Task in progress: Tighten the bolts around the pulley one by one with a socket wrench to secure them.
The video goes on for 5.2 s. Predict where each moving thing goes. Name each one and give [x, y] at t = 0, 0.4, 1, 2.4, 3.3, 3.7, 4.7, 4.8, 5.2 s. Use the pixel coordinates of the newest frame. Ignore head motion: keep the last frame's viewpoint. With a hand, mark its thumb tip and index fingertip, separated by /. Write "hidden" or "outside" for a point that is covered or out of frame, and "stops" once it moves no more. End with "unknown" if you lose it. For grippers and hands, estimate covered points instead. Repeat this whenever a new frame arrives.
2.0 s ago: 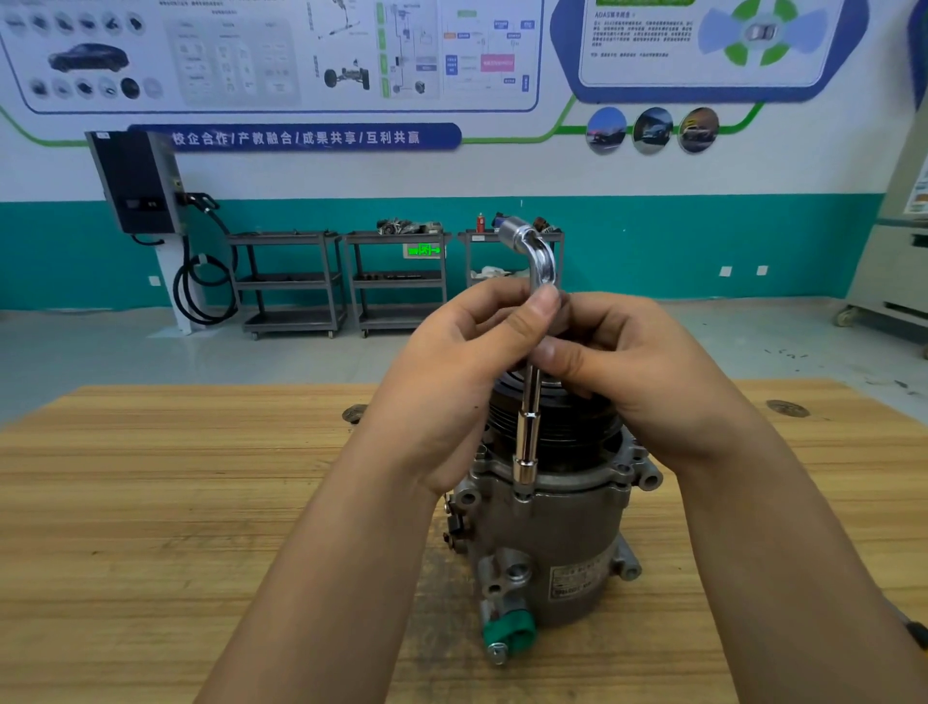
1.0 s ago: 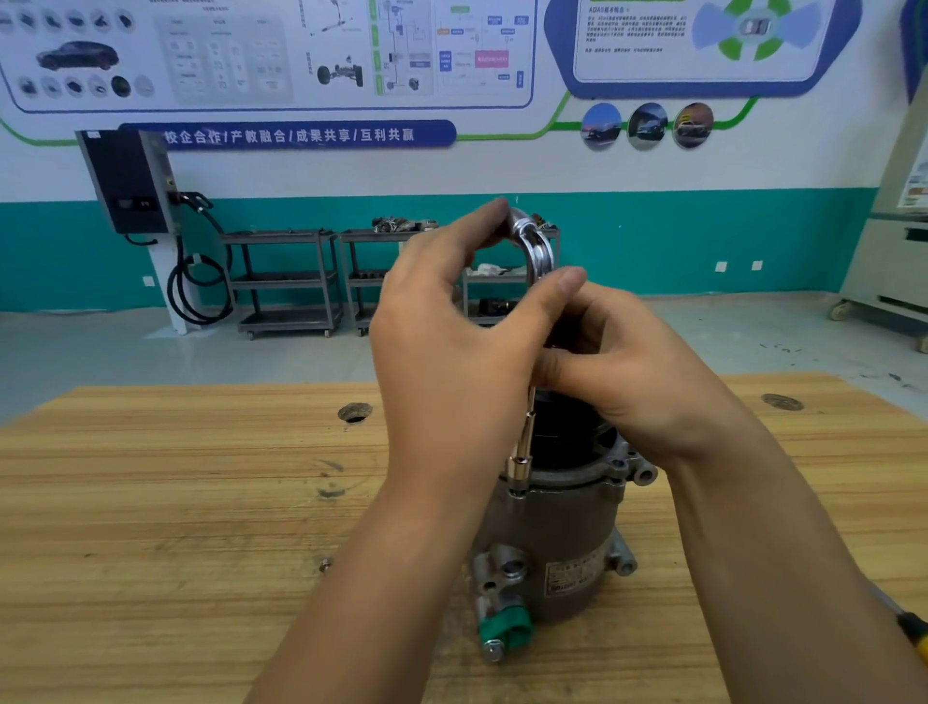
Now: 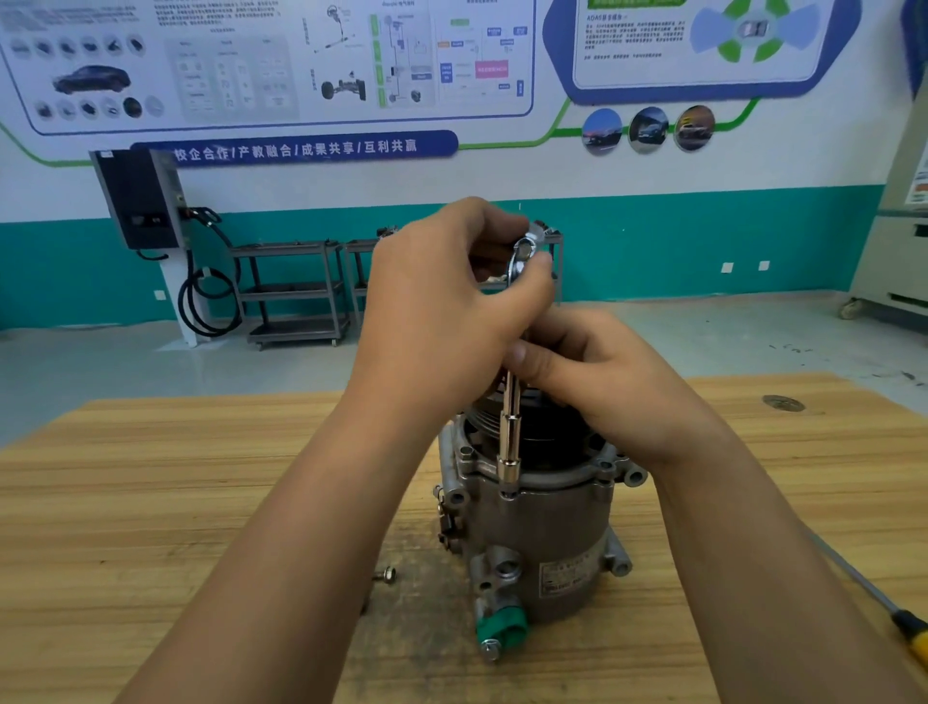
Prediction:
chrome L-shaped socket wrench: [513, 356] [493, 344] [489, 341] [633, 312] [650, 318] [652, 320] [647, 321] [642, 319] [618, 335]
grey compressor with black pulley: [536, 496] [540, 491] [537, 490] [556, 487] stops
left hand: [550, 248]/[543, 224] [517, 258]/[551, 214] [495, 256]/[535, 218] [491, 503]/[475, 490] [602, 436]/[582, 432] [591, 430]/[571, 432] [604, 450]/[578, 441] [608, 457]/[574, 433] [597, 454]/[554, 451]
right hand: [492, 342]/[474, 361] [484, 352]/[469, 359] [464, 346]/[465, 353] [614, 278]/[601, 272] [633, 272]/[620, 269] [633, 272]/[623, 268] [632, 273]/[626, 260] [627, 274]/[626, 256] [605, 287]/[592, 271]

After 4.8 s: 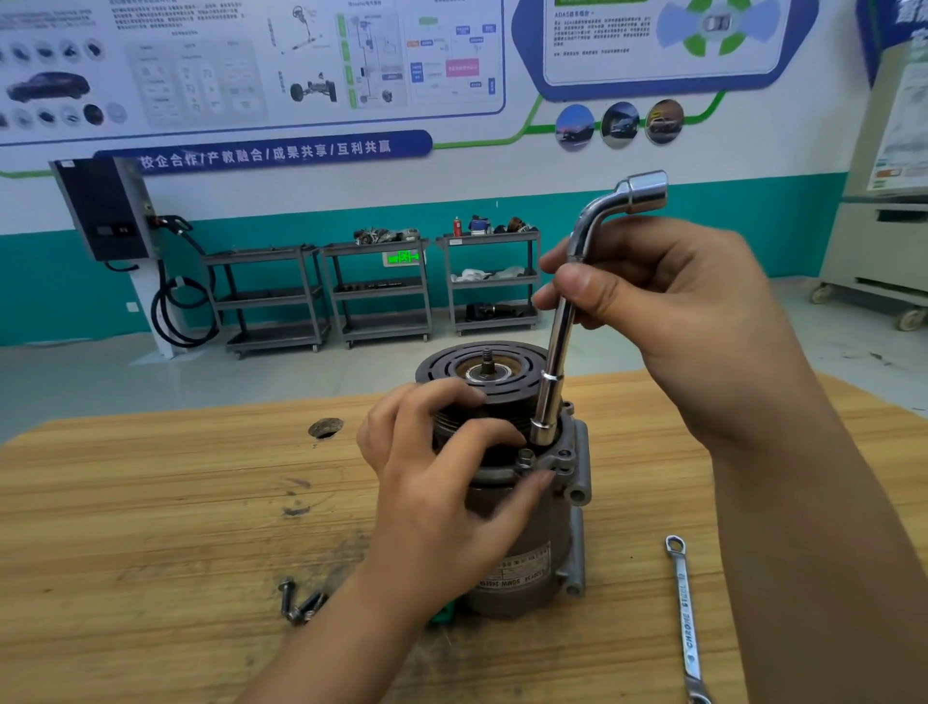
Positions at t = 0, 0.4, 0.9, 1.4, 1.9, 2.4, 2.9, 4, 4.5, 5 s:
chrome L-shaped socket wrench: [561, 316] [542, 334] [532, 334] [512, 336] [525, 338] [521, 341] stops
left hand: [545, 457]/[514, 434] [537, 453]/[497, 453] [534, 451]/[501, 454] [532, 450]/[500, 457] [501, 349]/[498, 343] [554, 382]/[524, 378] [519, 373]/[545, 360] [546, 375]/[546, 375] [542, 379]/[545, 367] [549, 388]/[549, 365]
right hand: [546, 271]/[539, 253] [528, 284]/[511, 269] [527, 286]/[502, 293] [508, 302]/[478, 317] [523, 314]/[512, 302] [497, 326]/[507, 308] [509, 326]/[491, 307] [511, 322]/[506, 297] [508, 312]/[477, 306] [505, 327]/[498, 307]

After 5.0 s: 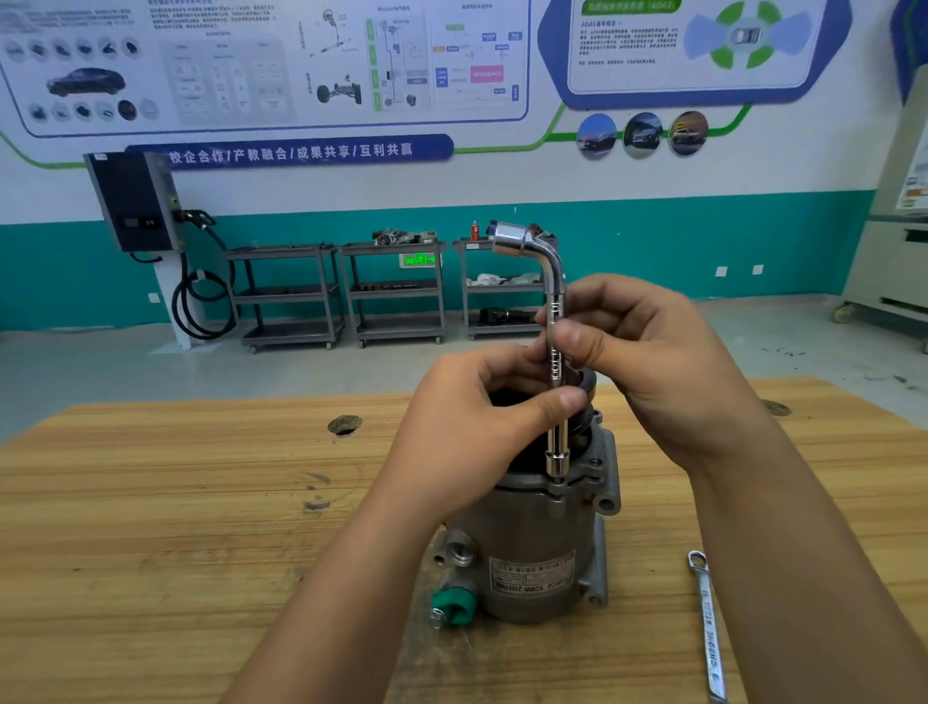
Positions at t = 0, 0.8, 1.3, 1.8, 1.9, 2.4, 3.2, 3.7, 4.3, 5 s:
left hand: [587, 396]/[589, 373] [577, 394]/[588, 370] [574, 391]/[587, 372] [565, 382]/[586, 370] [566, 382]/[587, 373] [561, 387]/[588, 387] [577, 386]/[584, 379] [550, 380]/[575, 378] [567, 378]/[588, 385] [584, 389]/[578, 386]
right hand: [548, 334]/[542, 314] [556, 327]/[545, 311] [549, 321]/[536, 314] [545, 330]/[539, 331] [553, 330]/[547, 327] [564, 317]/[524, 314] [548, 327]/[542, 317] [560, 320]/[536, 316] [574, 305]/[536, 304] [560, 339]/[551, 309]

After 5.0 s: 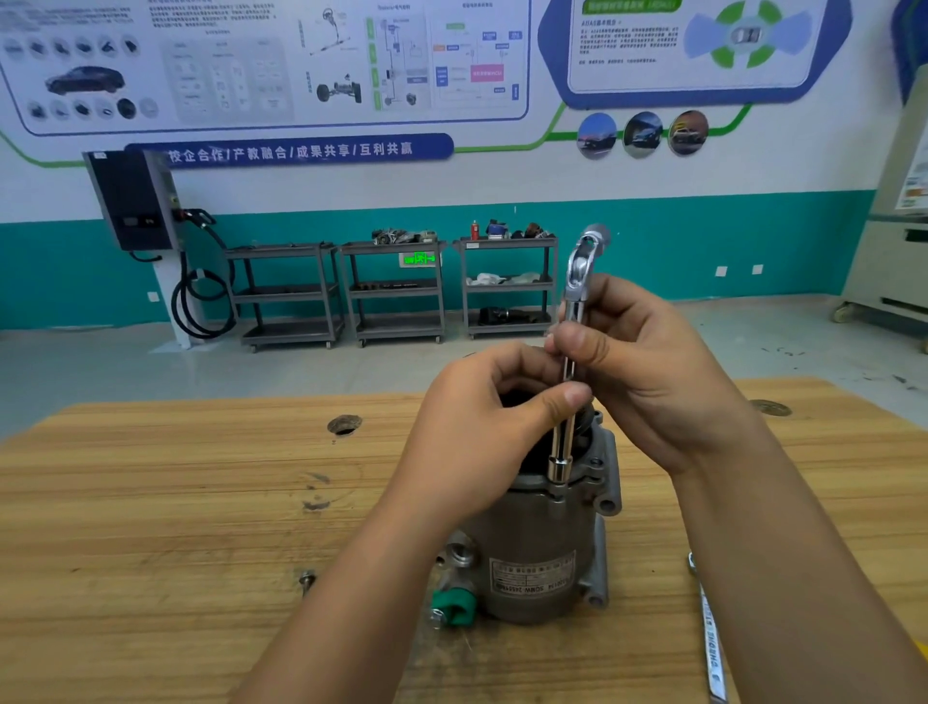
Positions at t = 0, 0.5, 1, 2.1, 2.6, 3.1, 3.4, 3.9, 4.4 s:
chrome L-shaped socket wrench: [570, 354] [564, 354] [562, 354] [562, 356] [565, 357] [564, 359] [589, 338] [603, 336] [611, 342]
left hand: [585, 389]/[579, 386] [578, 384]/[593, 367] [568, 389]/[586, 376] [571, 388]/[588, 377] [567, 388]/[588, 358] [564, 382]/[576, 365] [537, 369]/[563, 365] [315, 559]/[327, 557] [320, 567]/[310, 560]
right hand: [561, 339]/[552, 309] [558, 332]/[542, 324] [563, 314]/[529, 306] [569, 336]/[548, 315] [556, 327]/[523, 321] [559, 332]/[536, 334] [585, 307]/[562, 306] [598, 303]/[564, 296] [600, 298]/[571, 293]

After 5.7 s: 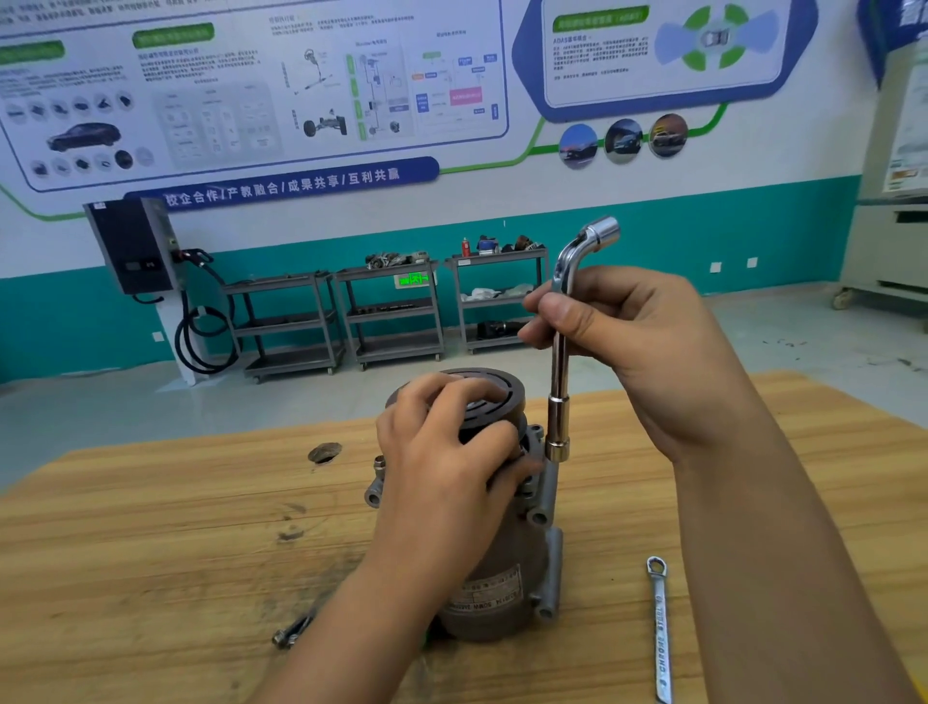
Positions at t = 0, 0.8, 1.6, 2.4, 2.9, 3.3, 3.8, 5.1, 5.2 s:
chrome L-shaped socket wrench: [561, 341] [523, 346] [521, 350] [511, 360] [516, 358] stops
left hand: [533, 457]/[500, 455] [540, 400]/[532, 404] [536, 391]/[530, 397] [550, 394]/[529, 404] [537, 394]/[530, 396] [544, 396]/[536, 400] [538, 395]/[533, 398] [524, 386]/[540, 389] [536, 383]/[540, 393]
right hand: [548, 301]/[525, 296] [514, 304]/[487, 303] [520, 307]/[479, 306] [479, 338]/[491, 330] [490, 322]/[481, 335] [495, 351]/[500, 328] [483, 345]/[475, 334] [505, 341]/[498, 328] [499, 344]/[501, 329]

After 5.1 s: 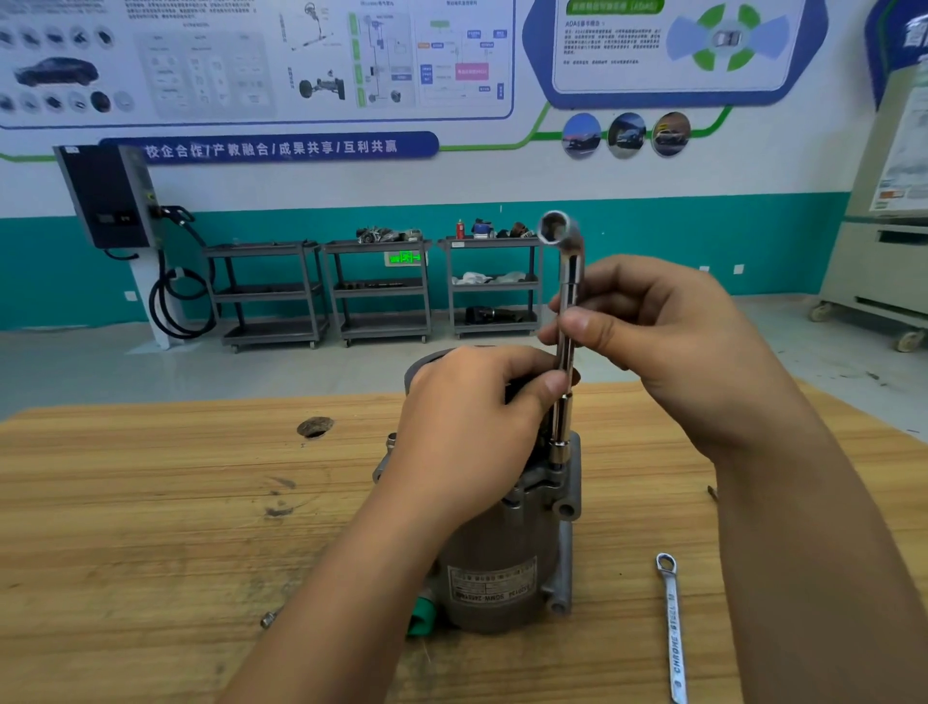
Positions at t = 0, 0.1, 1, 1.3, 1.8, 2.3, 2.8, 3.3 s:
left hand: [566, 367]/[580, 373] [582, 365]/[581, 376] [603, 377]/[587, 384] [610, 382]/[581, 388] [574, 377]/[578, 382] [592, 378]/[580, 384] [574, 370]/[581, 378] [579, 368]/[579, 387]
right hand: [552, 315]/[548, 300] [546, 319]/[552, 302] [542, 323]/[554, 292] [522, 316]/[542, 301] [549, 318]/[542, 303] [541, 322]/[542, 303] [557, 324]/[552, 311] [539, 321]/[533, 306]

